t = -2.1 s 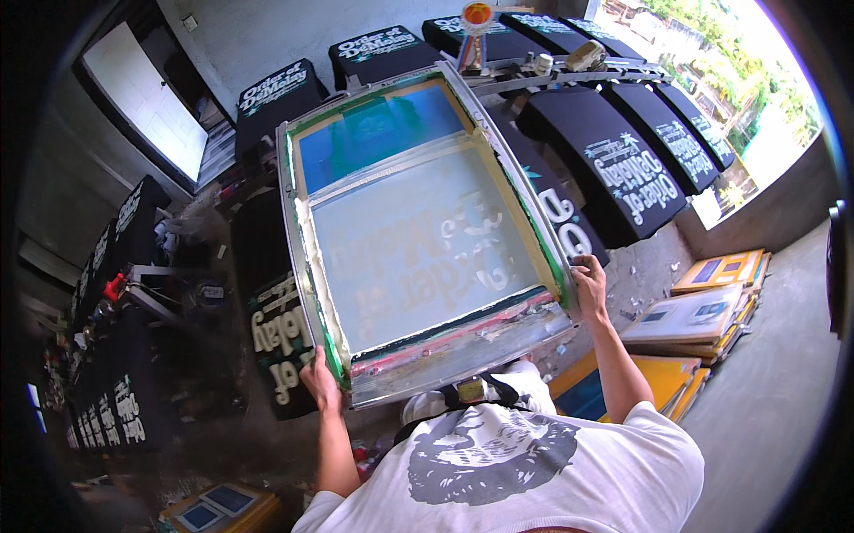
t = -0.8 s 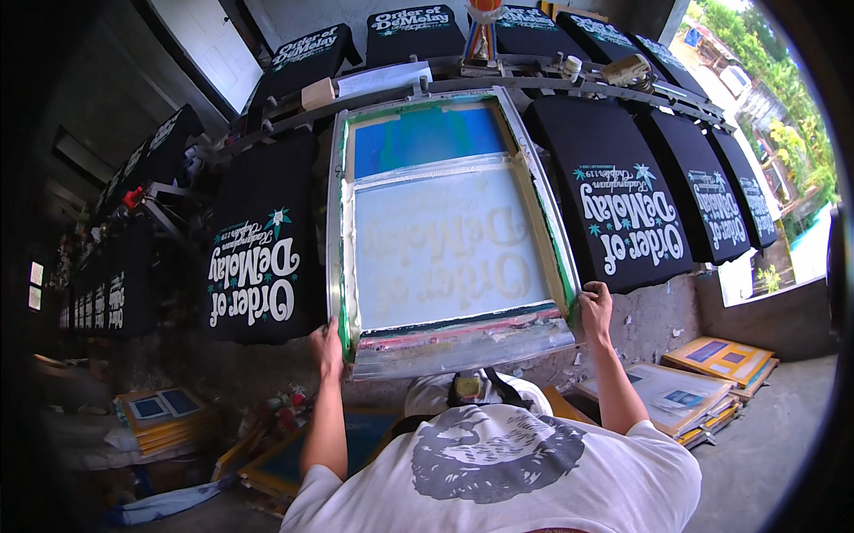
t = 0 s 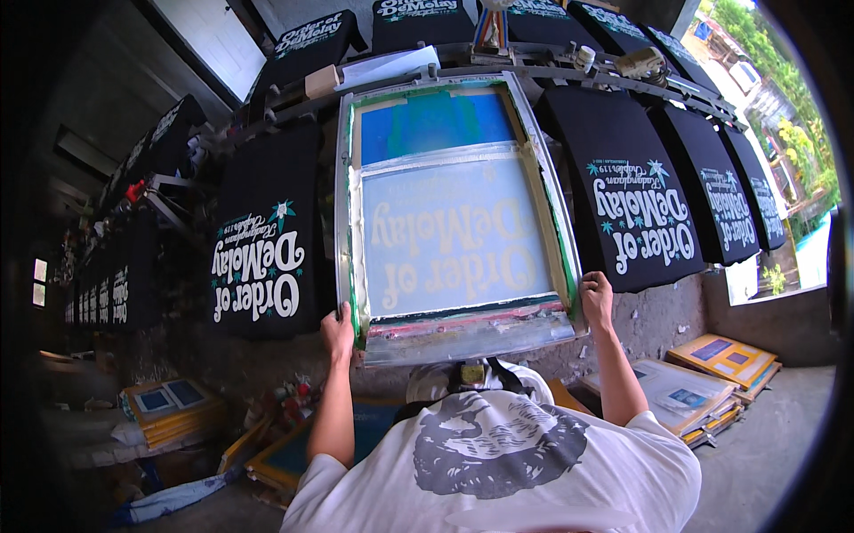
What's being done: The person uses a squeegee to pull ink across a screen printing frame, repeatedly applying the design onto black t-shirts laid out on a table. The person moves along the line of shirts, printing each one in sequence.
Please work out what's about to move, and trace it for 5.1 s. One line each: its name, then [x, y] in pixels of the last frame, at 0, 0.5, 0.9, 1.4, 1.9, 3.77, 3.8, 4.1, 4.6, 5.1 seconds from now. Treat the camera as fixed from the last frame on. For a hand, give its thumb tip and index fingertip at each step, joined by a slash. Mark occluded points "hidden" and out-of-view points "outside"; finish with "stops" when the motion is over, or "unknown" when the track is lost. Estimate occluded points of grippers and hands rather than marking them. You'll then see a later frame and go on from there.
long metal-handled squeegee: [467, 334] [463, 336] [462, 331] [450, 252] [444, 152] [436, 217] [433, 210] [434, 161] [427, 154] [442, 251]
left hand: [346, 302]/[346, 317] [374, 357]/[380, 340] [370, 340]/[375, 331] [369, 273]/[372, 261] [360, 163]/[363, 161] [355, 231]/[360, 224] [355, 221]/[361, 213] [353, 170]/[355, 167] [349, 162]/[352, 161] [356, 280]/[359, 274]
right hand: [588, 284]/[584, 279] [557, 336]/[545, 315] [556, 326]/[550, 308] [535, 249]/[528, 234] [524, 144]/[516, 137] [522, 226]/[519, 217] [520, 214]/[517, 206] [512, 154]/[509, 150] [511, 146]/[504, 141] [529, 229]/[522, 227]

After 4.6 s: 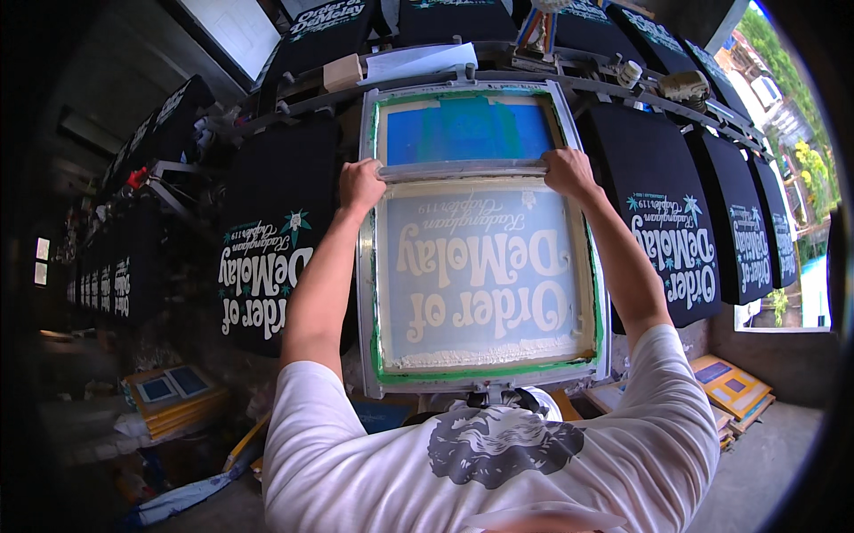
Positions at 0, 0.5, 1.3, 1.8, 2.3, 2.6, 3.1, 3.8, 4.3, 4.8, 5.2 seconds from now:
long metal-handled squeegee: [464, 172] [474, 284] [489, 176] [498, 319] [480, 266] [474, 179] [487, 317] [487, 360] [485, 377] stops
left hand: [376, 172]/[379, 171] [380, 308]/[384, 302] [399, 178]/[405, 173] [399, 313]/[405, 309] [381, 273]/[388, 265] [385, 189]/[390, 181] [392, 320]/[397, 315] [388, 363]/[397, 358] [373, 389]/[382, 373] [363, 322]/[364, 330] [358, 324]/[362, 335]
right hand: [556, 172]/[547, 164] [565, 266]/[558, 263] [573, 178]/[565, 169] [586, 324]/[580, 309] [578, 261]/[569, 251] [563, 186]/[554, 175] [580, 314]/[572, 301] [582, 357]/[578, 344] [581, 379]/[578, 352] [608, 318]/[601, 319] [612, 322]/[607, 321]

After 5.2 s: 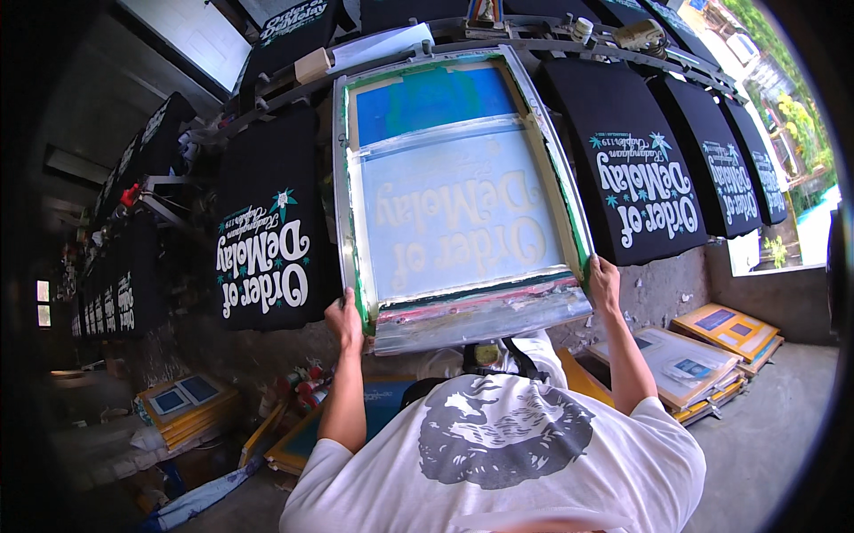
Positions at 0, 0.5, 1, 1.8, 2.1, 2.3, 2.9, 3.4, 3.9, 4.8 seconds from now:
aluminum screen printing frame: [451, 189] [507, 180] [611, 179] [624, 172] stops
long metal-handled squeegee: [478, 317] [544, 315] [634, 298] [646, 278] [647, 278] [644, 278] [658, 274] [631, 173] [628, 119] [653, 269]
left hand: [349, 287]/[354, 298] [410, 298]/[419, 309] [543, 272]/[544, 291] [573, 248]/[569, 269] [575, 247]/[570, 267] [571, 248]/[566, 267] [628, 293]/[634, 278] [591, 178]/[599, 171] [581, 109]/[584, 108] [621, 279]/[629, 273]
right hand: [595, 256]/[590, 258] [646, 243]/[638, 244] [708, 247]/[700, 247] [712, 236]/[706, 233] [710, 232]/[704, 230] [707, 232]/[702, 231] [713, 272]/[708, 252] [683, 174]/[678, 164] [678, 124]/[670, 120] [705, 265]/[705, 249]

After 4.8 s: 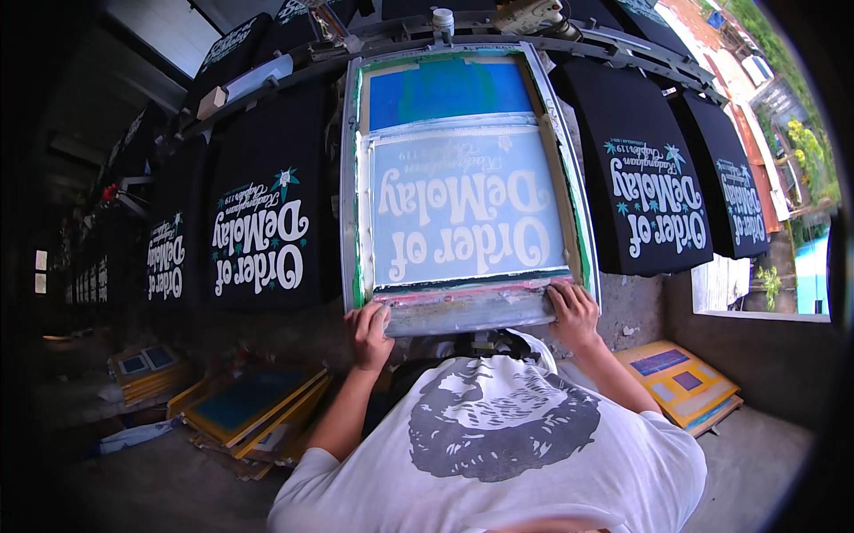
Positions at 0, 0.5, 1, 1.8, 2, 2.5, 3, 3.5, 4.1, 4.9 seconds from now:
aluminum screen printing frame: [462, 184] [462, 184] [462, 184] [462, 184] [462, 184] [462, 184] [462, 184] [461, 184] [516, 157] [645, 191]
long metal-handled squeegee: [470, 308] [475, 303] [451, 150] [463, 237] [469, 307] [471, 301] [478, 307] [479, 313] [545, 307] [652, 299]
left hand: [381, 316]/[387, 311] [388, 319]/[393, 311] [365, 161]/[371, 155] [368, 244]/[373, 235] [377, 313]/[382, 306] [375, 313]/[383, 305] [343, 291]/[343, 285] [344, 275]/[348, 288] [396, 271]/[406, 282] [569, 269]/[566, 290]
right hand: [556, 312]/[552, 291] [566, 286]/[559, 271] [532, 145]/[525, 137] [559, 229]/[550, 222] [559, 301]/[555, 283] [567, 302]/[560, 282] [597, 268]/[597, 256] [599, 257]/[596, 258] [654, 249]/[649, 247] [715, 261]/[708, 260]

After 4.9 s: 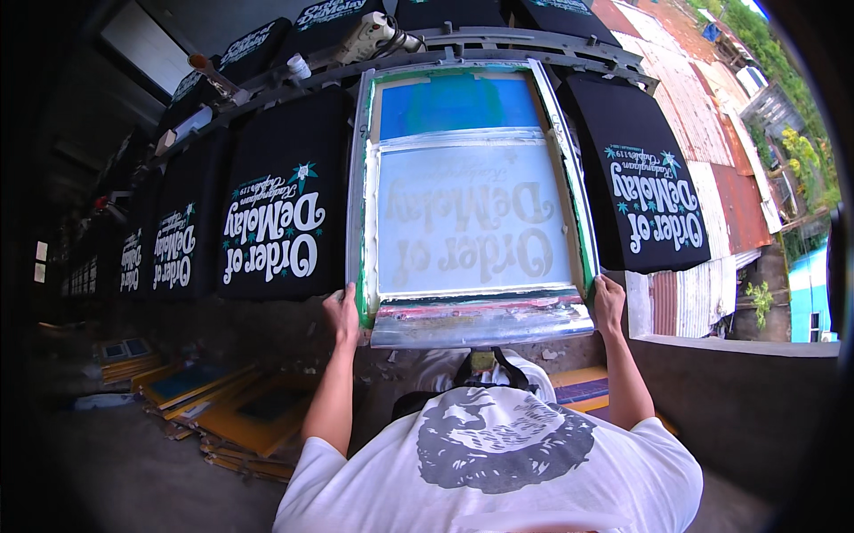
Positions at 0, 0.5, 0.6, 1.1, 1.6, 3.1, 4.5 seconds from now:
long metal-handled squeegee: [480, 321] [483, 306] [484, 305] [484, 308] [481, 305] [477, 294] [468, 298]
left hand: [349, 283]/[352, 302] [353, 268]/[354, 287] [354, 267]/[354, 286] [356, 272]/[356, 281] [396, 317]/[401, 299] [387, 288]/[392, 282] [380, 303]/[383, 294]
right hand: [598, 276]/[593, 275] [601, 263]/[597, 258] [601, 260]/[597, 257] [594, 259]/[592, 256] [569, 309]/[559, 281] [567, 278]/[559, 269] [558, 280]/[550, 268]

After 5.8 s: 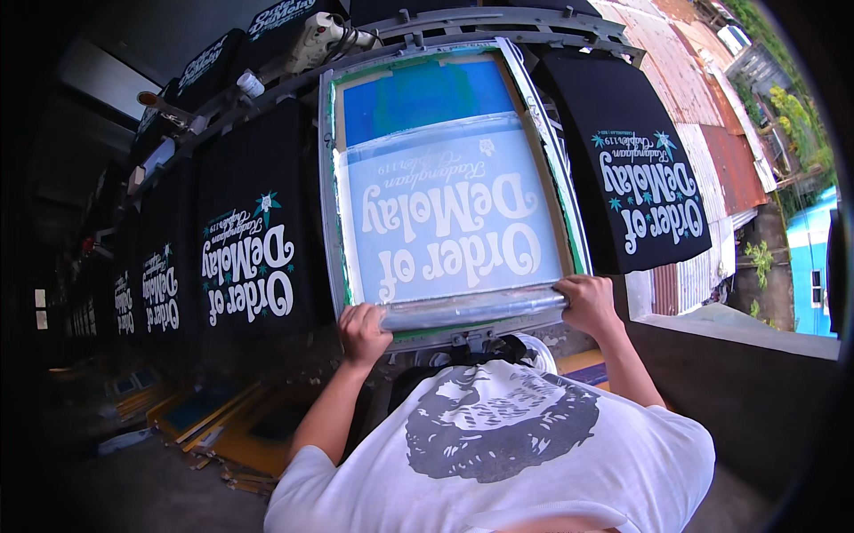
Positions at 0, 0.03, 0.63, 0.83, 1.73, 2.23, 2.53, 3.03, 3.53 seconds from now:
aluminum screen printing frame: [443, 188] [443, 188] [443, 188] [443, 188] [443, 188] [443, 188] [450, 187] [446, 190] [497, 171]
long metal-handled squeegee: [472, 310] [472, 311] [434, 132] [444, 174] [466, 309] [470, 320] [473, 314] [474, 321] [522, 317]
left hand: [374, 312]/[378, 307] [374, 316]/[379, 311] [348, 153]/[350, 146] [355, 186]/[357, 181] [369, 329]/[375, 322] [348, 350]/[351, 330] [337, 288]/[342, 297] [334, 286]/[340, 303] [375, 275]/[383, 298]
right hand: [566, 292]/[560, 283] [567, 295]/[561, 286] [525, 125]/[514, 121] [541, 162]/[528, 157] [564, 301]/[558, 290] [577, 320]/[569, 286] [593, 260]/[591, 256] [596, 258]/[590, 264] [641, 255]/[632, 255]

